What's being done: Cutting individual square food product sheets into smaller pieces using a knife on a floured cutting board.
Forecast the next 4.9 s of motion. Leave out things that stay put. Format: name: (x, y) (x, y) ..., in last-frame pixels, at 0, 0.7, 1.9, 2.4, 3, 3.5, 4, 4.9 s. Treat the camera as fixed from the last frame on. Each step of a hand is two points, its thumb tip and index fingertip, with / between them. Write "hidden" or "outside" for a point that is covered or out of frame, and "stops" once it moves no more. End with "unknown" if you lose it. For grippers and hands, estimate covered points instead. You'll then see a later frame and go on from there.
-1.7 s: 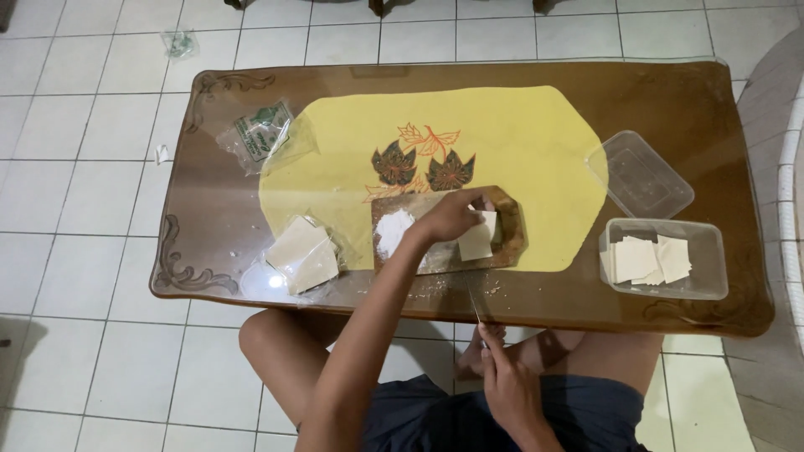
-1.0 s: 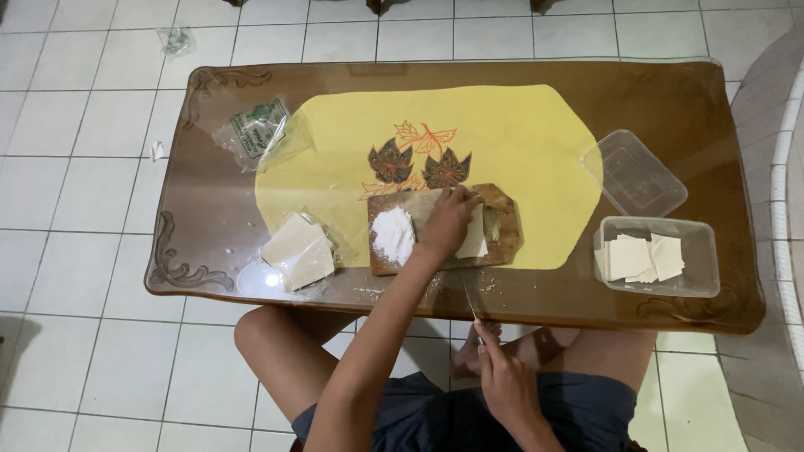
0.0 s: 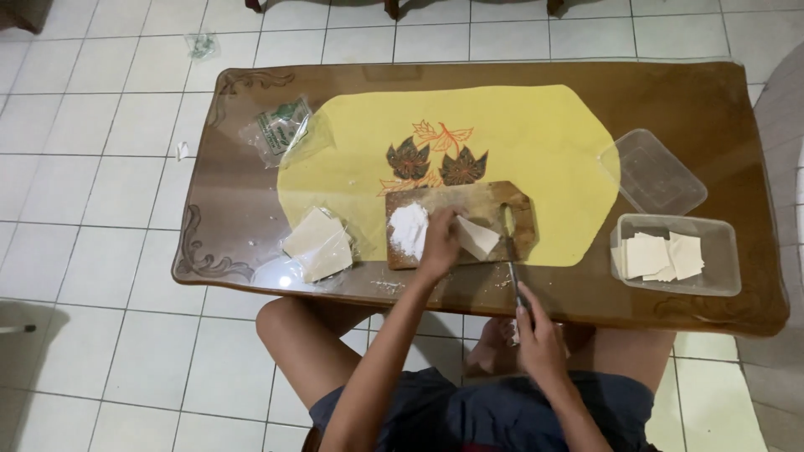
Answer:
black-handled kitchen knife: (514, 276) (515, 256) (509, 266) (514, 263) (510, 264) (509, 262) (511, 259) (476, 255)
left hand: (453, 227)/(468, 218) (461, 249)/(469, 233) (477, 246)/(470, 223) (471, 244)/(474, 223) (482, 248)/(473, 227) (483, 248)/(475, 230) (482, 269)/(476, 246) (482, 271)/(470, 248)
right hand: (522, 308)/(519, 284) (524, 295)/(522, 270) (522, 304)/(517, 278) (524, 301)/(520, 277) (518, 299)/(514, 276) (518, 300)/(511, 278) (525, 299)/(519, 278) (485, 285)/(478, 256)

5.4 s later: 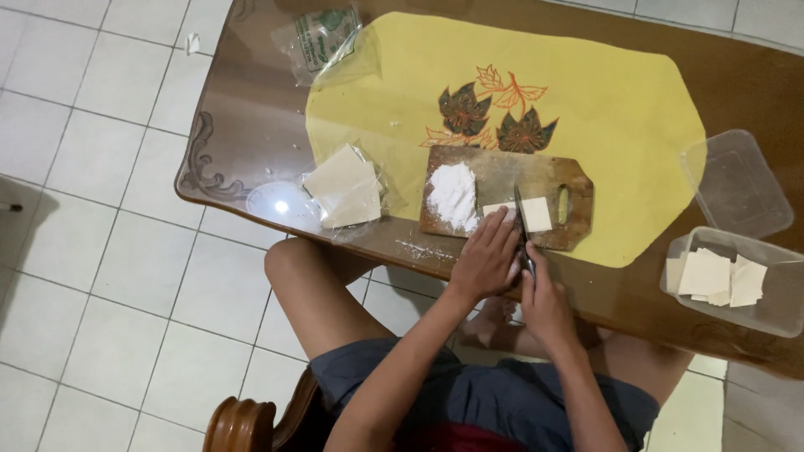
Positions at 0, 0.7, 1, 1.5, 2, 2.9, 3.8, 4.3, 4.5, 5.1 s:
black-handled kitchen knife: (524, 232) (524, 228) (528, 241) (529, 248) (523, 226) (524, 242) (521, 223) (521, 221) (524, 246) (564, 266)
left hand: (522, 254)/(517, 229) (522, 254)/(518, 229) (524, 252)/(518, 227) (523, 254)/(520, 229) (522, 255)/(516, 229) (519, 257)/(516, 229) (519, 259)/(514, 232) (518, 258)/(516, 228) (517, 253)/(516, 225) (508, 240)/(517, 217)
right hand: (526, 273)/(526, 243) (523, 274)/(524, 246) (529, 283)/(529, 257) (529, 292)/(532, 265) (524, 274)/(524, 246) (526, 282)/(526, 257) (520, 265)/(520, 239) (519, 265)/(519, 237) (523, 294)/(525, 267) (563, 316)/(563, 289)

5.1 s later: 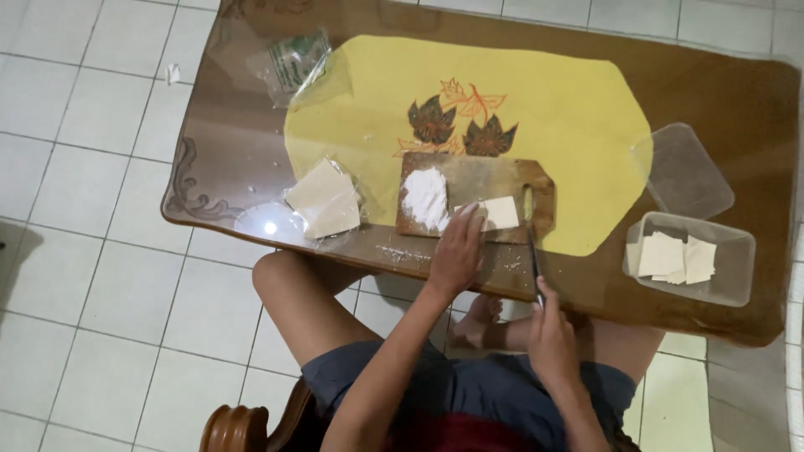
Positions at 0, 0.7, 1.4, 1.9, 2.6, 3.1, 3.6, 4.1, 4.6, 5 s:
black-handled kitchen knife: (534, 257) (527, 251) (527, 250) (528, 256) (524, 249) (520, 247) (522, 242) (569, 230) (577, 211) (570, 208)
small stack of pale dough strips: (492, 213) (498, 209) (505, 210) (510, 212) (503, 223) (501, 230) (503, 229) (514, 228) (519, 233) (522, 235)
left hand: (479, 237)/(484, 214) (480, 231)/(481, 194) (500, 230)/(515, 187) (493, 220)/(519, 194) (508, 219)/(505, 182) (511, 252)/(519, 204) (500, 241)/(514, 195) (518, 227)/(507, 206) (517, 226)/(516, 217) (526, 232)/(519, 205)
right hand: (536, 305)/(536, 279) (527, 305)/(531, 279) (524, 305)/(530, 277) (525, 306)/(531, 279) (526, 287)/(523, 260) (515, 275)/(527, 256) (515, 276)/(525, 261) (541, 262)/(553, 249) (532, 244)/(561, 230) (526, 241)/(555, 228)

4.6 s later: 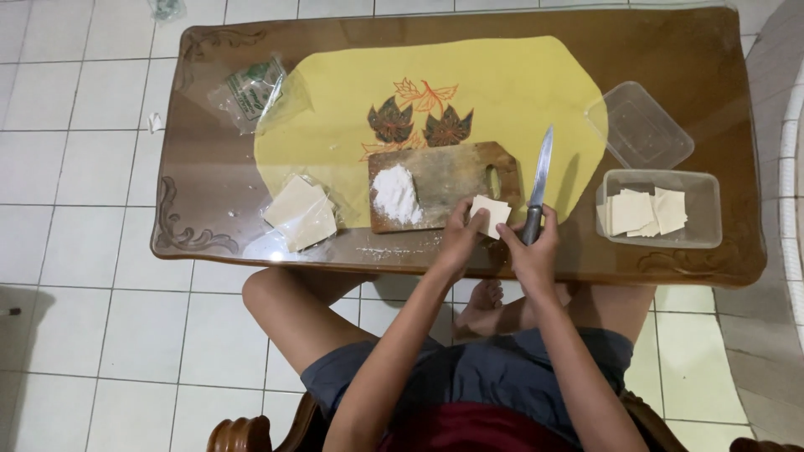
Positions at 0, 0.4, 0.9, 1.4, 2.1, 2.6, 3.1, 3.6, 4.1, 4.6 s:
black-handled kitchen knife: (539, 186) (532, 184) (624, 172) (751, 201) (725, 206) (528, 202) (443, 210) stops
small stack of pale dough strips: (490, 216) (491, 217) (558, 204) (678, 205) (636, 214) stops
large square pale dough sheet: (304, 217) (304, 217) (304, 217) (304, 217) (304, 217) (304, 217) (304, 217) (304, 217) (296, 207) (292, 205)
left hand: (484, 209)/(485, 201) (488, 211)/(481, 188) (476, 209)/(464, 190) (401, 206)/(399, 193) (344, 219)/(338, 207) (332, 251)/(331, 234) (334, 239)/(326, 210) (325, 242)/(330, 217) (320, 232)/(324, 221) (303, 226)/(306, 216)
right hand: (503, 224)/(528, 207) (496, 222)/(522, 206) (565, 205)/(616, 193) (682, 205)/(725, 204) (684, 228)/(690, 229) (525, 231)/(538, 199) (461, 240)/(449, 217) (461, 238)/(450, 212) (460, 240)/(447, 212) (464, 242)/(452, 216)

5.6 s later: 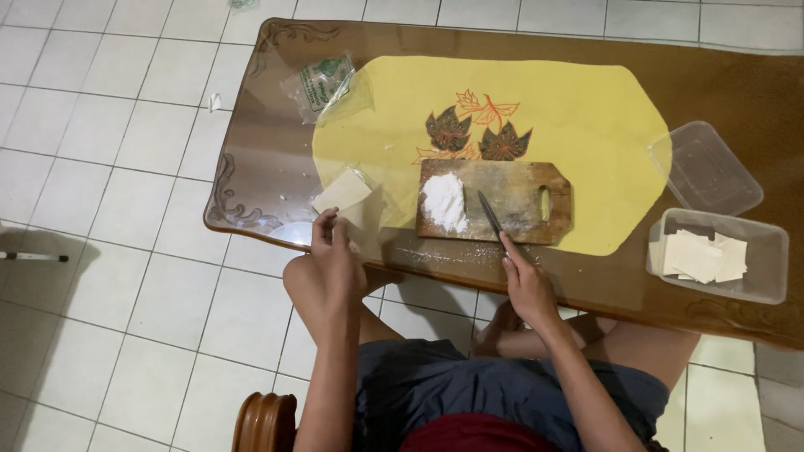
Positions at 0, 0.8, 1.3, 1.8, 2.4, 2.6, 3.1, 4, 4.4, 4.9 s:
black-handled kitchen knife: (494, 222) (492, 221) (515, 211) (542, 177) (547, 164) (536, 167) (524, 173) (464, 238) (475, 235) (476, 235)
large square pale dough sheet: (348, 201) (446, 230) (462, 229) (471, 213) (479, 228) (476, 233) (469, 231) (463, 226) (469, 230) (469, 230)
left hand: (343, 222)/(335, 211) (427, 229)/(424, 213) (439, 230)/(436, 219) (422, 214)/(444, 198) (436, 226)/(464, 207) (448, 232)/(465, 217) (463, 228)/(471, 220) (467, 242)/(464, 218) (470, 243)/(469, 224) (469, 239)/(471, 225)
right hand: (510, 263)/(501, 235) (507, 264)/(499, 234) (490, 250)/(527, 211) (508, 222)/(559, 171) (521, 227)/(581, 159) (513, 230)/(573, 158) (514, 215)/(546, 165) (485, 260)/(490, 262) (491, 254)/(502, 266) (493, 250)/(502, 269)

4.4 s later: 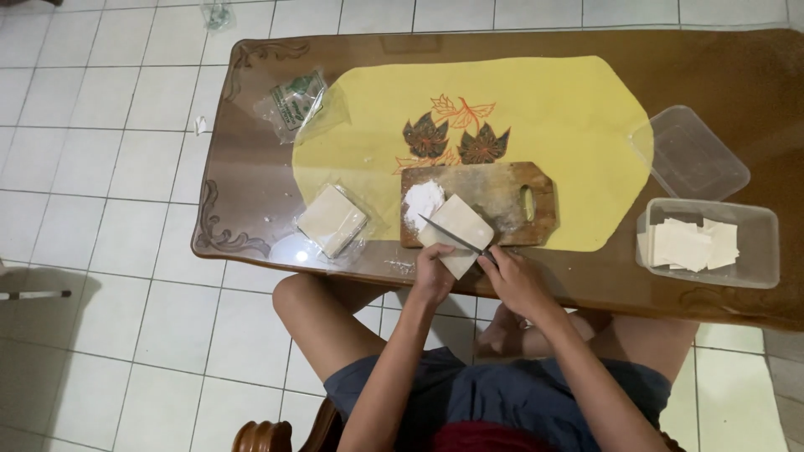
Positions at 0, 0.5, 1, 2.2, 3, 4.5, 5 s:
black-handled kitchen knife: (460, 241) (462, 241) (464, 238) (472, 237) (468, 240) (490, 242) (499, 234)
left hand: (458, 248)/(456, 229) (456, 245)/(457, 230) (453, 242)/(455, 229) (449, 236)/(450, 227) (447, 232)/(452, 223) (449, 224)/(452, 217) (444, 224)/(450, 216)
right hand: (477, 260)/(489, 271) (479, 255)/(491, 273) (479, 249)/(488, 269) (486, 250)/(493, 267) (482, 253)/(489, 272) (489, 249)/(492, 248) (496, 244)/(501, 242)

